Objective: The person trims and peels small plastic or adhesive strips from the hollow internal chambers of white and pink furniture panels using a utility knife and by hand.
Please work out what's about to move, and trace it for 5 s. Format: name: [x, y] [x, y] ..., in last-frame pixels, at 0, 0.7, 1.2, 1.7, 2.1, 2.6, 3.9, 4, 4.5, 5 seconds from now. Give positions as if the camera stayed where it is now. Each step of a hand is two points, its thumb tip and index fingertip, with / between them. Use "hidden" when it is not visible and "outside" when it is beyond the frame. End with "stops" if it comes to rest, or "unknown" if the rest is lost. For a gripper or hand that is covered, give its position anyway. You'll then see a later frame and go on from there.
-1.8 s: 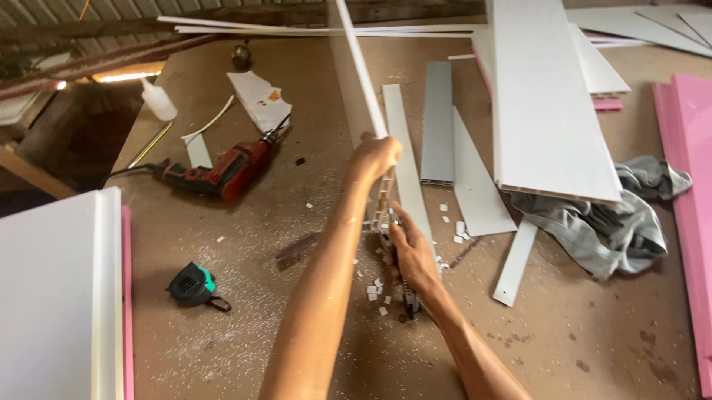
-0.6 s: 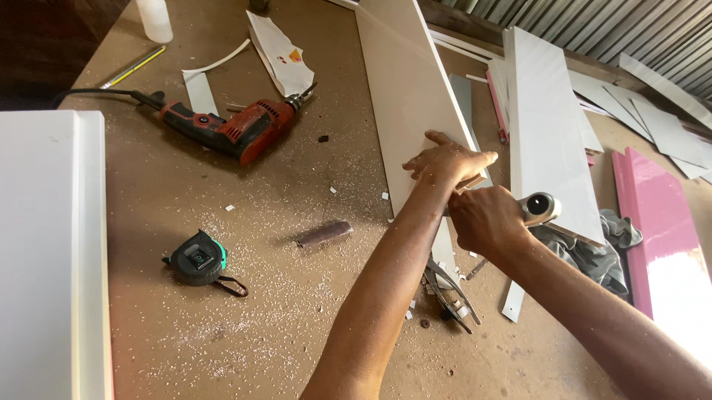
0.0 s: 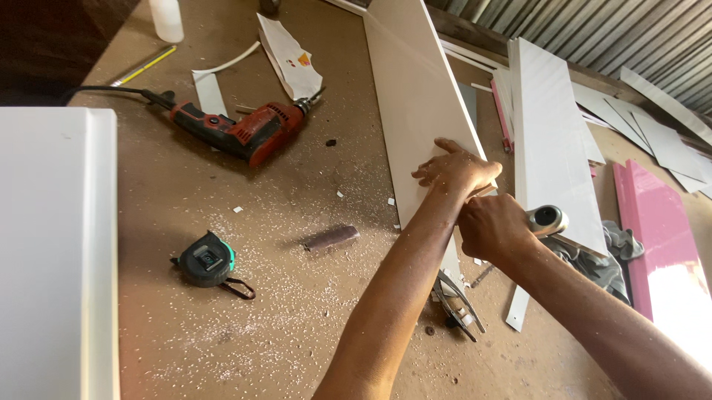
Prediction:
long white hollow plastic panel: [421, 98] [421, 88] [424, 83] [422, 86] [421, 88] [419, 92] stops
silver utility knife: [530, 221] [522, 218] [522, 216] [522, 216] [521, 209] [520, 214] [508, 215] [509, 214] [515, 223] [511, 226]

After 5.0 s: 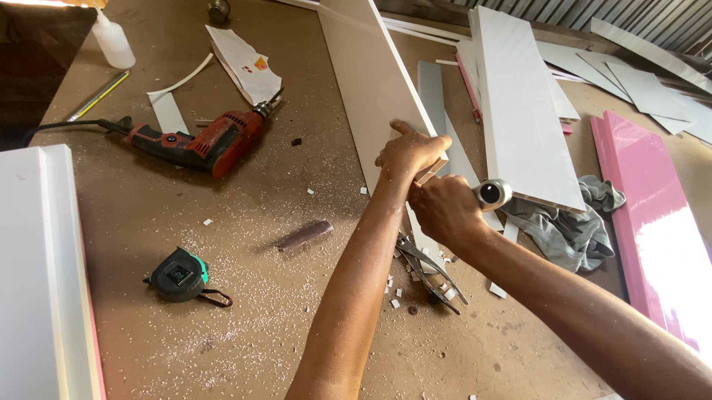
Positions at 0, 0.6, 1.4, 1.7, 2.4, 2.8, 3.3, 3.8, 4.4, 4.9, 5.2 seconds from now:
long white hollow plastic panel: [370, 79] [370, 78] [374, 72] [379, 77] [431, 12] outside [425, 1] [426, 2] [422, 6] [422, 6] [420, 14]
silver utility knife: [478, 196] [488, 188] [393, 275] [397, 275] [423, 253] [401, 211] [397, 202] [398, 206] [400, 211] [402, 215] [391, 180]
left hand: [453, 140]/[394, 128] [449, 141]/[392, 129] [416, 161]/[387, 153] [397, 142]/[372, 129] [448, 47]/[414, 91] [454, 19]/[421, 69] [444, 31]/[415, 75] [451, 34]/[422, 77] [449, 39]/[421, 80] [444, 38]/[419, 79] [444, 44]/[420, 84]
right hand: [435, 212]/[439, 210] [438, 207]/[442, 207] [400, 240]/[392, 222] [402, 235]/[388, 213] [435, 219]/[425, 182] [412, 163]/[397, 134] [402, 157]/[392, 125] [407, 157]/[396, 129] [408, 162]/[398, 135] [407, 164]/[395, 137] [392, 167]/[392, 143]

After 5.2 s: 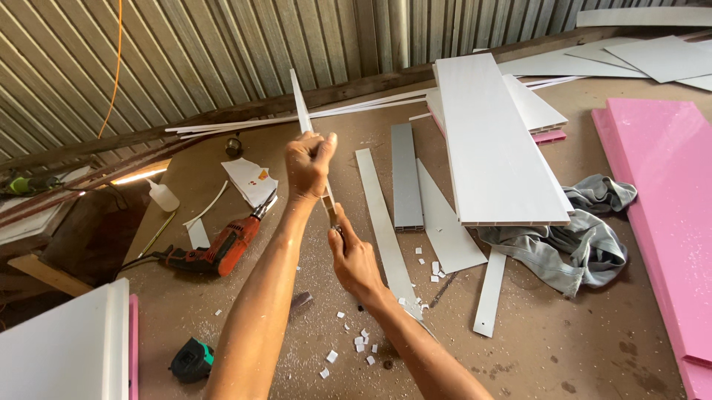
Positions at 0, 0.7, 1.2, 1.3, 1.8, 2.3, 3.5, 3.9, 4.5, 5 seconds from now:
long white hollow plastic panel: [305, 124] [308, 141] [313, 165] [310, 164] [312, 158] [310, 165] [314, 164] [319, 169] [310, 164] [309, 165]
silver utility knife: [343, 244] [349, 254] [387, 311] [393, 314] [369, 326] [373, 322] [374, 334] [375, 349] stops
brown folded sandpaper strip: [300, 303] [300, 303] [300, 303] [300, 303] [300, 303] [300, 303] [300, 303] [300, 303] [340, 284] [373, 267]
left hand: [334, 135]/[329, 167] [354, 160]/[345, 187] [383, 210]/[374, 228] [383, 210]/[374, 228] [384, 210]/[381, 185] [372, 210]/[340, 190] [357, 204]/[330, 188] [361, 222]/[336, 201] [357, 229]/[356, 230] [364, 227]/[350, 223]
right hand: [338, 235]/[339, 213] [346, 246]/[348, 224] [375, 289]/[375, 270] [376, 292]/[383, 270] [381, 286]/[386, 265] [386, 280]/[389, 264] [369, 344]/[374, 313] [435, 339]/[431, 318] [334, 338]/[319, 324] [377, 288]/[377, 280]

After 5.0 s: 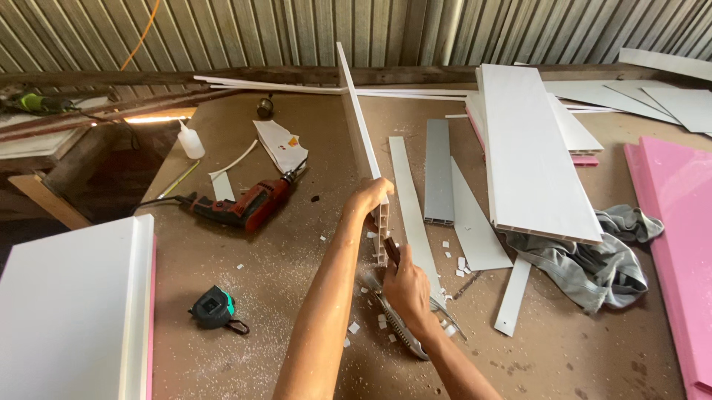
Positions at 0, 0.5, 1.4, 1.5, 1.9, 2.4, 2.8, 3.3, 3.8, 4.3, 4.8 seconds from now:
right hand: [394, 270]/[394, 263] [387, 267]/[389, 261] [388, 257]/[382, 254] stops

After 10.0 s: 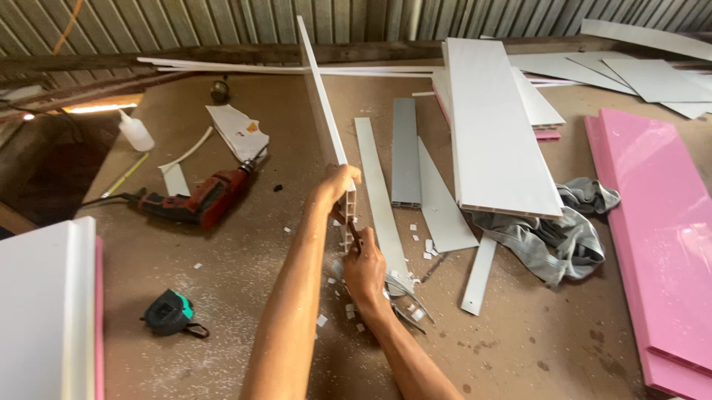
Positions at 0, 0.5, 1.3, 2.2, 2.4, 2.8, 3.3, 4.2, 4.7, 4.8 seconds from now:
long white hollow plastic panel: [325, 116] [325, 116] [318, 121] [320, 116] [322, 119] [323, 119] [324, 120] [343, 140] [374, 136] [392, 135]
brown folded sandpaper strip: [352, 232] [354, 233] [359, 231] [351, 229] [352, 233] [353, 231] [380, 249] [443, 292] stops
left hand: [366, 184]/[347, 179] [368, 190]/[348, 183] [374, 189]/[353, 183] [367, 190]/[348, 183] [367, 188]/[349, 182] [367, 189]/[349, 183] [358, 193]/[331, 169] [289, 216]/[292, 199] [341, 235]/[334, 203] [358, 241]/[346, 206]
right hand: [355, 254]/[355, 245] [356, 251]/[351, 247] [361, 244]/[356, 238] [352, 246]/[349, 242] [355, 248]/[351, 242] [352, 247]/[350, 238] [407, 267]/[427, 259] [450, 218]/[410, 209] [459, 253]/[446, 219] [470, 259]/[456, 224]

